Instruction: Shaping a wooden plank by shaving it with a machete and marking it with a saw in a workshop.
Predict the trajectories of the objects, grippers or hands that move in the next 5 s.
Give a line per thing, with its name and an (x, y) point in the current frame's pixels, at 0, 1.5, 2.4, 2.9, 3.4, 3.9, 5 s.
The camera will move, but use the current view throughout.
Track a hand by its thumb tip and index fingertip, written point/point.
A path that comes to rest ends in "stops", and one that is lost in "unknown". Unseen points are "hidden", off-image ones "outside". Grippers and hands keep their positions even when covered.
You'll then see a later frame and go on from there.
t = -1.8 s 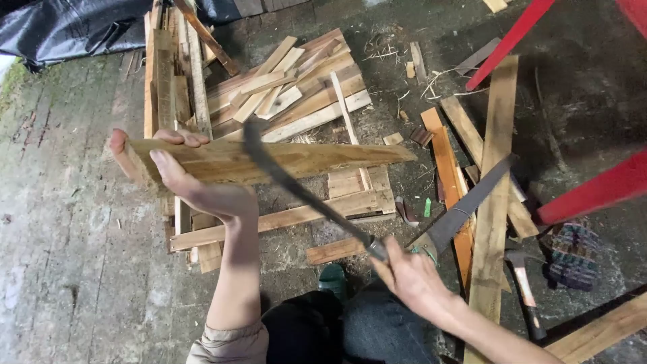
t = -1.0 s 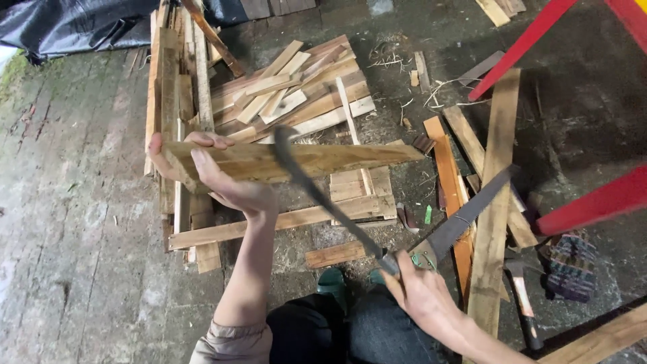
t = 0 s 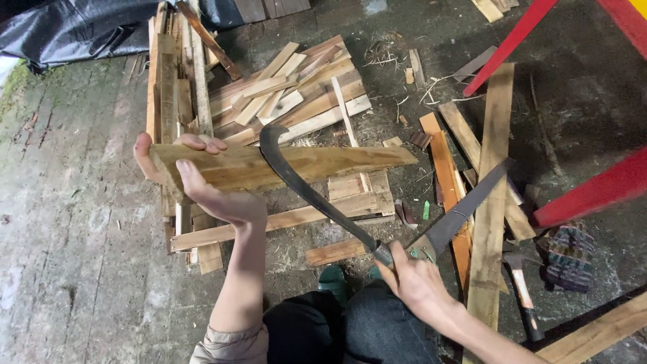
long wooden plank: (278, 166) (276, 167) (277, 164) (277, 161) (295, 163) (288, 162) (271, 164)
curved machete: (323, 205) (318, 214) (407, 188) (411, 197) (301, 180) (385, 195) (427, 199)
left hand: (174, 163)/(142, 139) (176, 169)/(137, 150) (145, 171)/(118, 159) (155, 166)/(114, 136) (155, 171)/(159, 99) (142, 169)/(167, 130) (195, 159)/(202, 137)
right hand: (379, 268)/(389, 258) (383, 277)/(389, 273) (422, 223)/(428, 227) (425, 231)/(429, 240) (358, 237)/(369, 224) (396, 233)/(398, 232) (428, 231)/(439, 238)

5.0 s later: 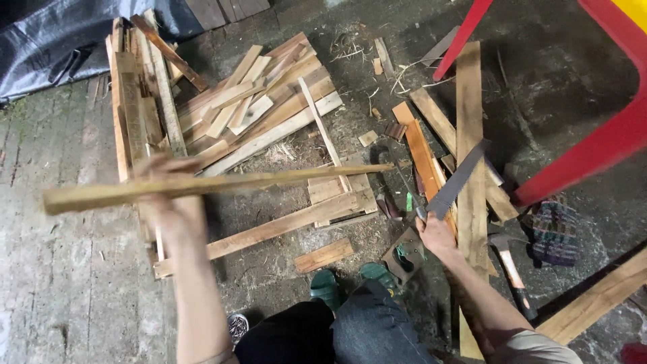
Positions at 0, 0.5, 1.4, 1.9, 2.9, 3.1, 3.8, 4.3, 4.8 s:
long wooden plank: (227, 183) (190, 229) (204, 151) (202, 145) (193, 154) (190, 158) (180, 150) (183, 156) (187, 163)
curved machete: (408, 189) (373, 191) (360, 197) (370, 191) (379, 199) (365, 207) (383, 204) (383, 202) (369, 204)
left hand: (139, 193)/(148, 166) (9, 297)/(46, 266) (56, 140)/(11, 107) (65, 140)/(31, 101) (77, 154)/(34, 144) (61, 157)/(33, 132) (51, 145)/(32, 108) (46, 155)/(26, 126) (50, 166)/(16, 134)
right hand: (413, 221)/(425, 227) (388, 230)/(396, 234) (375, 230)/(381, 231) (384, 226)/(388, 232) (395, 234)/(400, 241) (381, 245)/(387, 237) (397, 236)/(402, 243) (397, 235)/(402, 242) (387, 237)/(391, 242)

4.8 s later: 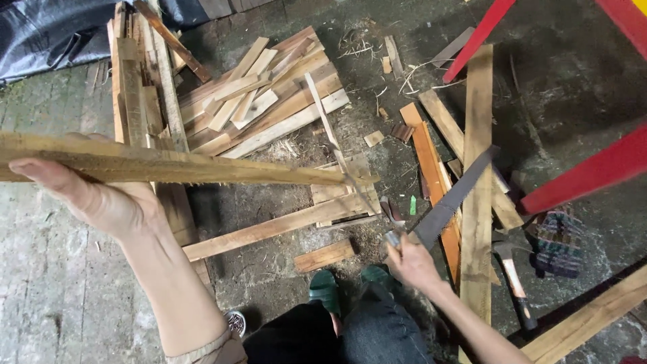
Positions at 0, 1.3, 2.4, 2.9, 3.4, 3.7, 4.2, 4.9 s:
long wooden plank: (187, 168) (181, 180) (169, 185) (167, 185) (161, 177) (152, 147) (116, 141) (225, 175)
curved machete: (372, 210) (366, 213) (385, 215) (382, 222) (388, 212) (400, 211) (395, 228) (395, 228)
left hand: (37, 173)/(1, 132) (36, 191)/(35, 174) (37, 196)/(47, 161) (39, 195)/(43, 166) (23, 183)/(13, 161) (97, 139)/(87, 159) (146, 147)/(147, 161) (105, 203)/(137, 185)
right hand: (389, 245)/(393, 250) (387, 257)/(391, 261) (397, 250)/(402, 255) (394, 259)/(398, 265) (403, 244)/(408, 250) (416, 249)/(430, 246) (346, 207)/(350, 153) (356, 163)/(352, 134)

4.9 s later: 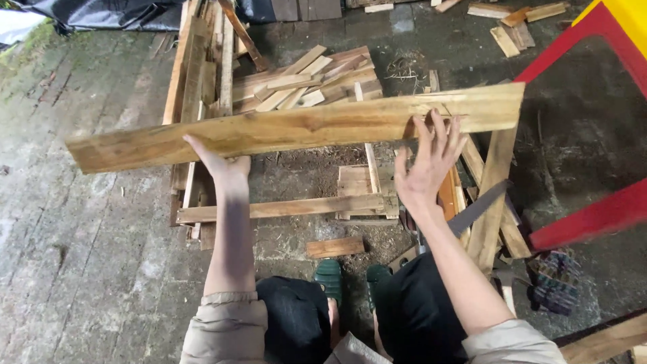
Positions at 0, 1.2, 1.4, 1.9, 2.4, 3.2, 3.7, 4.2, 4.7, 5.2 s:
long wooden plank: (301, 127) (366, 148) (369, 150) (374, 151) (375, 153) (377, 155) (375, 154) (370, 158) (368, 158) (362, 154)
left hand: (204, 123)/(223, 120) (362, 137)/(361, 121) (378, 139)/(378, 132) (370, 141)/(372, 140) (369, 144)/(370, 143) (371, 147)/(370, 147) (372, 149)/(367, 155) (393, 129)/(398, 131) (405, 141)/(406, 137) (398, 126)/(396, 131)
right hand: (406, 146)/(414, 117) (410, 125)/(407, 132) (409, 132)/(406, 133) (408, 144)/(409, 150) (410, 145)/(414, 146) (418, 159)/(411, 162) (403, 153)/(405, 150) (400, 154)/(389, 150) (392, 155)/(389, 139) (396, 154)/(390, 152)

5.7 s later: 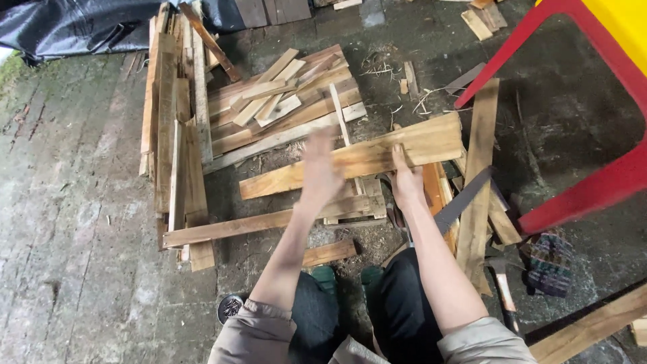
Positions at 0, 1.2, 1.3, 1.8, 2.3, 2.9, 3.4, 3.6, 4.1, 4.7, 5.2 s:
long wooden plank: (354, 160) (278, 194) (271, 197) (256, 202) (247, 201) (332, 175) (335, 183) (339, 176) (309, 195) (309, 199) (303, 205)
left hand: (342, 164)/(337, 124) (339, 184)/(335, 144) (338, 186)/(339, 147) (337, 192)/(347, 160) (340, 200)/(349, 165) (355, 190)/(342, 142) (345, 199)/(342, 168) (339, 190)/(338, 164) (323, 166)/(322, 186) (329, 170)/(320, 194) (347, 186)/(347, 182)
right hand: (407, 162)/(409, 156) (369, 158)/(375, 141) (368, 160)/(373, 140) (370, 160)/(369, 157) (373, 173)/(369, 166) (361, 160)/(363, 148) (362, 162)/(360, 145) (362, 162)/(361, 151) (365, 165)/(364, 161) (362, 170)/(358, 171) (364, 181)/(365, 187)

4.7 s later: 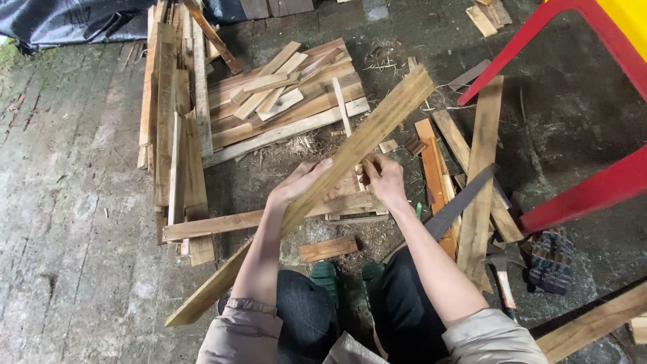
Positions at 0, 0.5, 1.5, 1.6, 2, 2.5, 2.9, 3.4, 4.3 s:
long wooden plank: (313, 193) (305, 200) (319, 193) (322, 191) (319, 193) (317, 196) (315, 197) (332, 190) (345, 179)
left hand: (334, 163)/(324, 188) (351, 181)/(351, 176) (340, 161)/(338, 188) (339, 161)/(338, 189) (340, 163)/(336, 192) (347, 166)/(343, 189) (345, 167)/(340, 190) (351, 161)/(355, 152) (356, 147)/(355, 152)
right hand: (365, 164)/(362, 166) (367, 175)/(368, 181) (363, 162)/(362, 162) (368, 162)/(365, 163) (366, 161)/(364, 163) (367, 163)/(367, 164) (373, 156)/(374, 151) (391, 142)/(381, 137) (404, 140)/(393, 137)

